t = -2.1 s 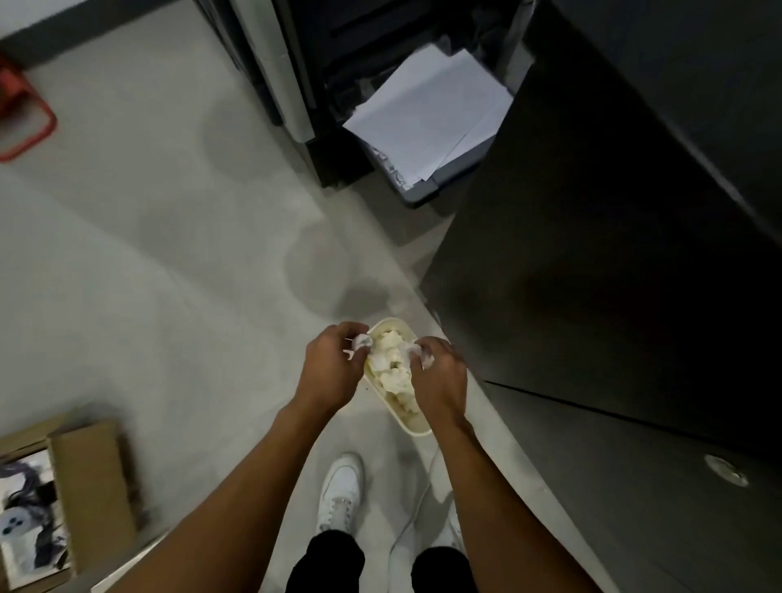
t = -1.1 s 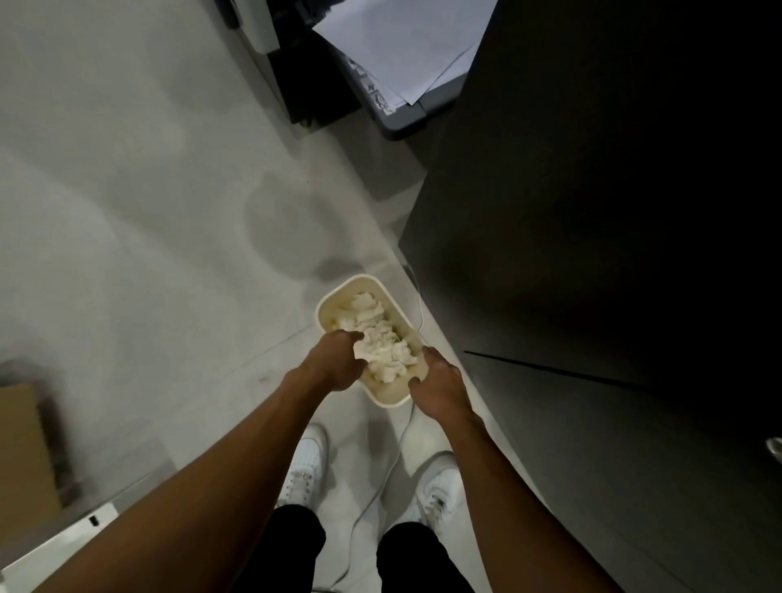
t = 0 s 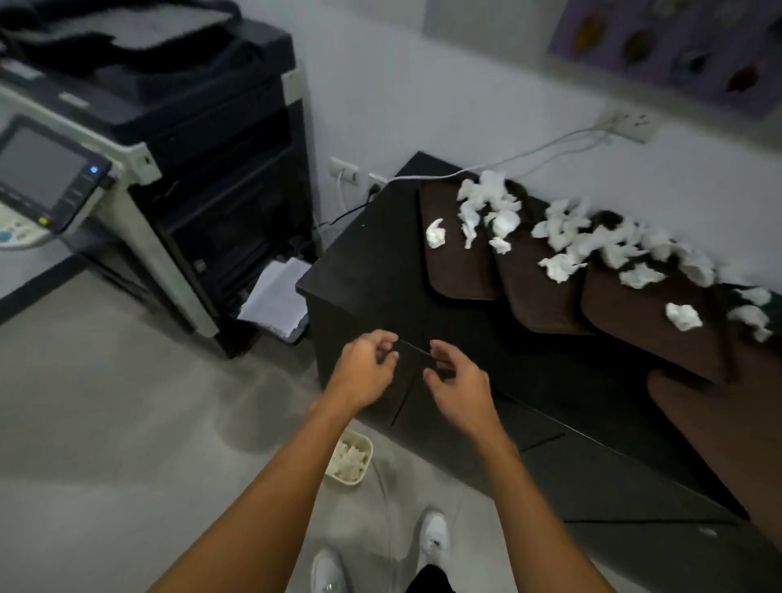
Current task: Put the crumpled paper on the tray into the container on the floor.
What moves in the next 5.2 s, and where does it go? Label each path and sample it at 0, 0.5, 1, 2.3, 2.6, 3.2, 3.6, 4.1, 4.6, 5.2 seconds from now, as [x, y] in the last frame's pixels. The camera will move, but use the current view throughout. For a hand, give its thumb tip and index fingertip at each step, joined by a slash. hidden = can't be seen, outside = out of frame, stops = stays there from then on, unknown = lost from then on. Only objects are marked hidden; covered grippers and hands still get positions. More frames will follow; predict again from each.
crumpled white paper: [683, 317] [683, 317] hidden [696, 303] [699, 289] [682, 275] [640, 272] [449, 304] [305, 357] [302, 417]
crumpled white paper: [750, 320] [750, 320] [750, 320] [750, 320] [744, 313] [764, 287] [708, 279] [504, 309] [355, 352] [344, 405]
left hand: [394, 355]/[397, 339] [556, 302]/[560, 281] [678, 284]/[681, 267] [710, 307]/[715, 298] [715, 294]/[723, 282] [701, 278]/[705, 266] [659, 273]/[659, 262] [462, 304]/[463, 293] [312, 354]/[310, 342] [308, 410]/[306, 406]
right hand: [426, 371]/[431, 340] [594, 321]/[611, 289] [712, 301]/[729, 274] [779, 325]/outside [747, 322]/[744, 301] [771, 291]/[771, 279] [712, 282]/[717, 265] [510, 315]/[512, 298] [360, 358]/[355, 340] [344, 407]/[342, 399]

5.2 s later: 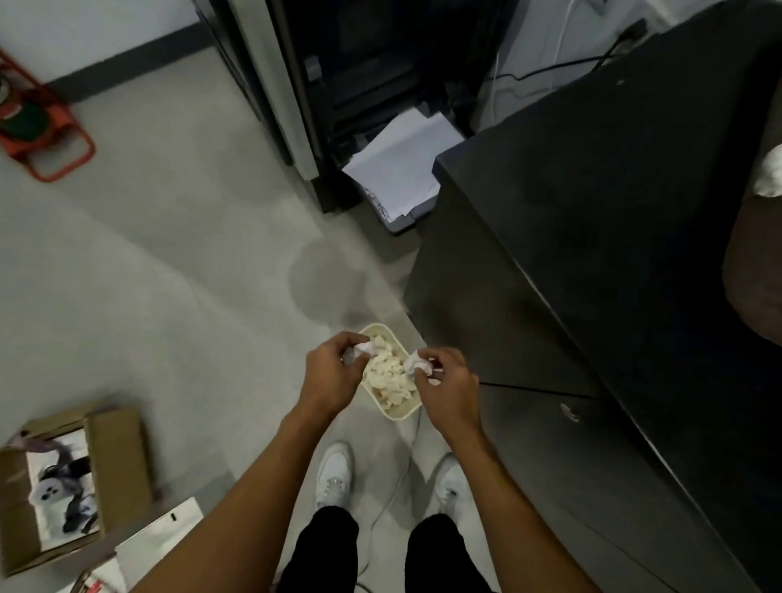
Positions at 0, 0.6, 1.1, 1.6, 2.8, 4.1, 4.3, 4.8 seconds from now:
crumpled white paper: [360, 351] [357, 367] [390, 378] hidden hidden hidden hidden hidden
left hand: [370, 352]/[371, 344] [363, 368]/[362, 362] [392, 385]/[389, 367] [379, 398]/[383, 386] outside outside outside outside
right hand: [419, 370]/[421, 357] [397, 398]/[403, 384] [415, 402]/[428, 376] [415, 409]/[426, 385] unknown

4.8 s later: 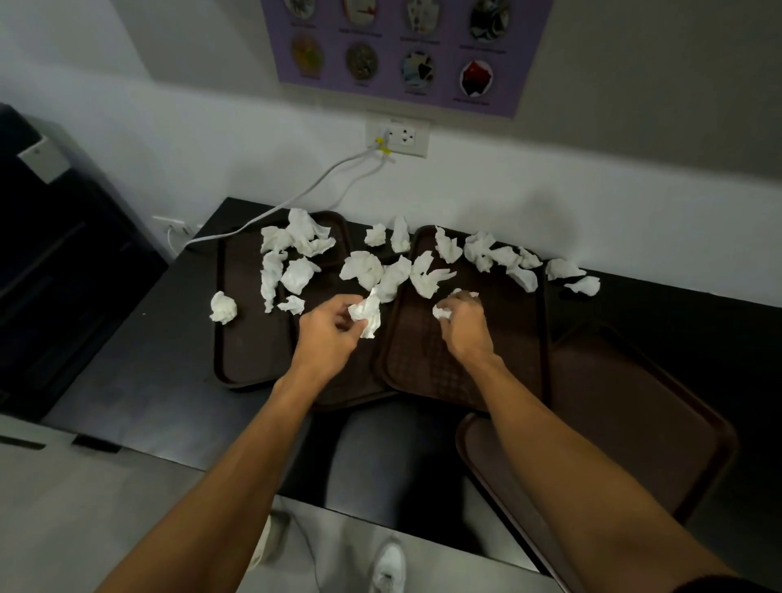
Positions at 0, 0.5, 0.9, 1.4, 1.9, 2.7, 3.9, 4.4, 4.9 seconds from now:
crumpled white paper: [365, 313] [331, 335] [211, 401] [42, 541] [98, 548] [168, 553] hidden hidden hidden
crumpled white paper: [441, 313] [400, 335] [278, 398] [115, 525] [166, 527] [243, 529] hidden hidden hidden
left hand: [366, 323]/[363, 301] [334, 345]/[329, 324] [223, 410]/[220, 389] [65, 544]/[62, 523] [111, 558]/[109, 544] [173, 561]/[172, 552] [153, 563]/[164, 551] [89, 518]/[97, 499] [186, 422]/[196, 401]
right hand: [448, 320]/[441, 309] [402, 340]/[403, 328] [280, 406]/[276, 394] [116, 531]/[113, 518] [170, 532]/[165, 523] [240, 538]/[240, 521] [198, 538]/[205, 508] [140, 528]/[151, 485] [236, 438]/[255, 389]

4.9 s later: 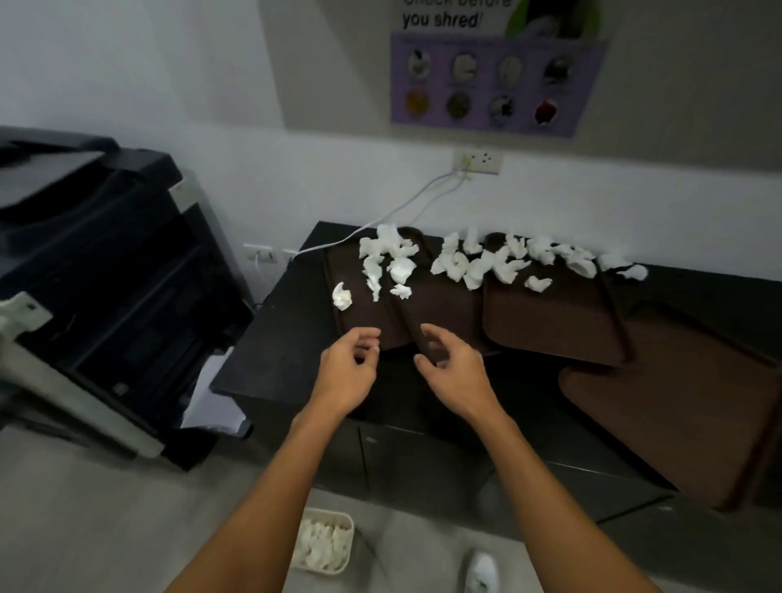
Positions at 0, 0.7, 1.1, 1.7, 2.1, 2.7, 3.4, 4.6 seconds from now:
crumpled white paper: [633, 271] [633, 271] [633, 271] [631, 273] [646, 272] [665, 284] [589, 280] [285, 417]
crumpled white paper: [612, 260] [612, 260] [612, 260] [612, 260] [612, 260] [624, 262] [544, 274] [245, 442]
left hand: [375, 348]/[380, 333] [570, 269]/[576, 260] [605, 262]/[610, 256] [616, 257]/[618, 253] [623, 254]/[627, 249] [624, 264]/[629, 255] [555, 273]/[547, 267] [257, 436]/[246, 428]
right hand: [417, 356]/[424, 322] [607, 279]/[615, 259] [642, 278]/[648, 267] [637, 273]/[632, 272] [649, 276]/[650, 266] [664, 288]/[667, 278] [589, 282]/[592, 275] [286, 419]/[289, 406]

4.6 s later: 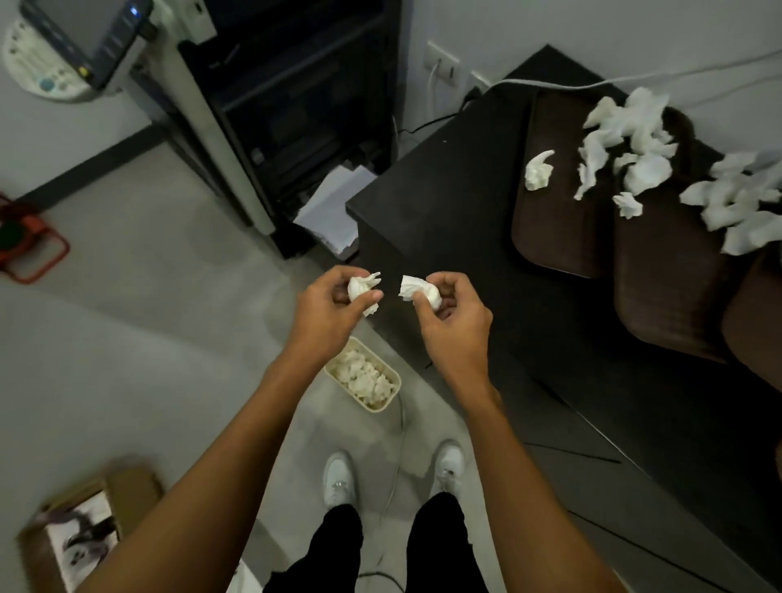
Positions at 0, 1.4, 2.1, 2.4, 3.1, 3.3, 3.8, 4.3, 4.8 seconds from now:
crumpled white paper: [364, 291] [328, 368] hidden hidden hidden hidden hidden hidden hidden
left hand: [380, 294]/[371, 278] [339, 371]/[329, 361] [342, 378]/[338, 370] [345, 374]/[343, 369] [394, 293]/[393, 271] [477, 263]/[479, 229] outside outside outside
right hand: [419, 294]/[429, 281] [381, 381]/[385, 365] [385, 386]/[384, 372] [380, 377]/[378, 364] [441, 301]/[452, 268] [534, 284]/[558, 249] outside outside outside

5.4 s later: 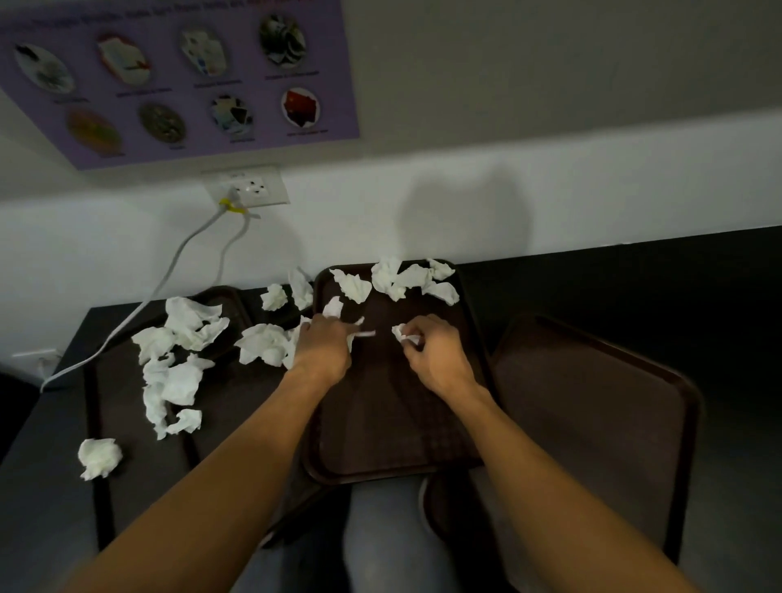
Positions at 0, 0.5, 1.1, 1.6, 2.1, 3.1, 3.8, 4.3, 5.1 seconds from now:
crumpled white paper: [406, 334] [395, 340] [253, 432] outside outside outside hidden hidden hidden
crumpled white paper: [348, 324] [332, 331] [180, 448] outside outside outside outside hidden hidden
left hand: [344, 348]/[359, 321] [340, 338]/[339, 325] [184, 458]/[181, 435] outside outside outside outside outside outside
right hand: [406, 344]/[406, 335] [395, 347]/[397, 340] [254, 442]/[256, 435] outside outside outside outside outside outside

